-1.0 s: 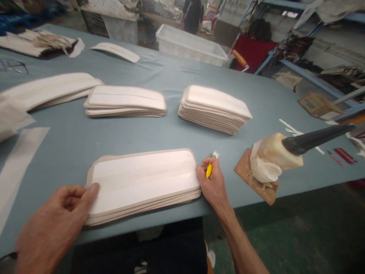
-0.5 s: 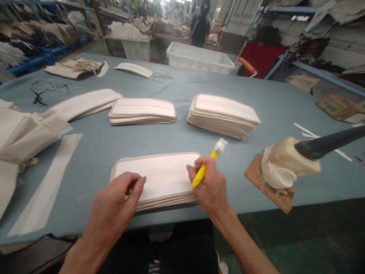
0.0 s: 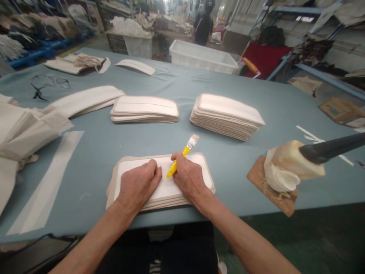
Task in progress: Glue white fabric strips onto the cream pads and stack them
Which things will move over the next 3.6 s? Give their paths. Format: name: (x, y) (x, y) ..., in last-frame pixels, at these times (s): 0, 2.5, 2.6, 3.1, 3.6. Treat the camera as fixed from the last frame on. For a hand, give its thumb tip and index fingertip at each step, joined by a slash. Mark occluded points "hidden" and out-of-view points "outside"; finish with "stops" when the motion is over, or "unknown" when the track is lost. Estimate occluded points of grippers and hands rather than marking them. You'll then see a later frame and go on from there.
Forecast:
yellow-handled glue brush: (182, 157) (260, 187) (262, 188) (270, 181) (286, 133)
cream pad with white strip: (163, 179) (179, 176) (181, 176) (186, 169) (203, 131)
right hand: (178, 168)/(171, 160) (239, 182)/(243, 186) (240, 184)/(245, 189) (246, 177)/(248, 184) (266, 131)/(264, 136)

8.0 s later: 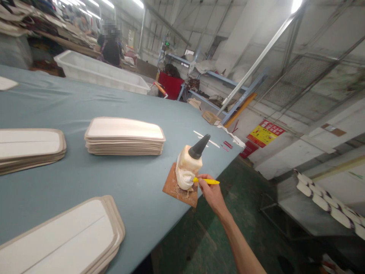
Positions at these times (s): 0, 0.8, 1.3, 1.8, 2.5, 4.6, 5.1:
yellow-handled glue brush: (205, 181) (212, 186) (216, 187) (141, 215) outside (105, 230) outside
right hand: (199, 177)/(198, 179) (209, 181)/(208, 185) (213, 182)/(213, 185) (138, 205)/(143, 210) unknown

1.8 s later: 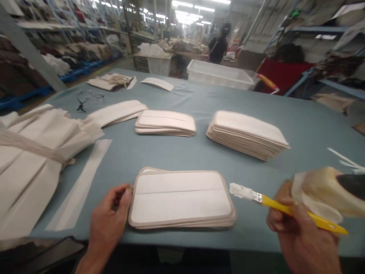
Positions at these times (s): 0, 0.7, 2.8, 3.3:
yellow-handled glue brush: (285, 209) (165, 189) (249, 197) (160, 190)
left hand: (129, 190)/(127, 189) (131, 211)/(130, 201) (135, 211)/(129, 198) (135, 211)/(129, 198)
right hand: (290, 199)/(279, 204) (162, 182)/(166, 190) (238, 186)/(240, 195) (158, 183)/(160, 191)

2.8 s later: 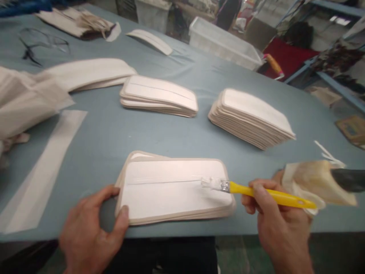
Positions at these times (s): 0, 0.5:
yellow-handled glue brush: (258, 193) (152, 184)
right hand: (248, 181)/(245, 189) (149, 176)/(151, 185)

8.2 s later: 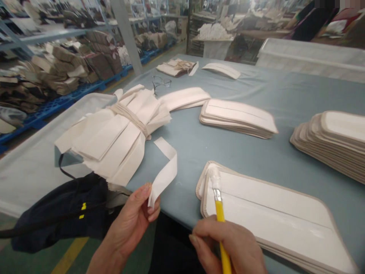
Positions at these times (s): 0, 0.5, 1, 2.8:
white fabric strips: (169, 167) (175, 175) (177, 179) (172, 157)
left hand: (155, 185)/(148, 201) (162, 198)/(168, 198) (159, 205)/(168, 207) (177, 166)/(175, 168)

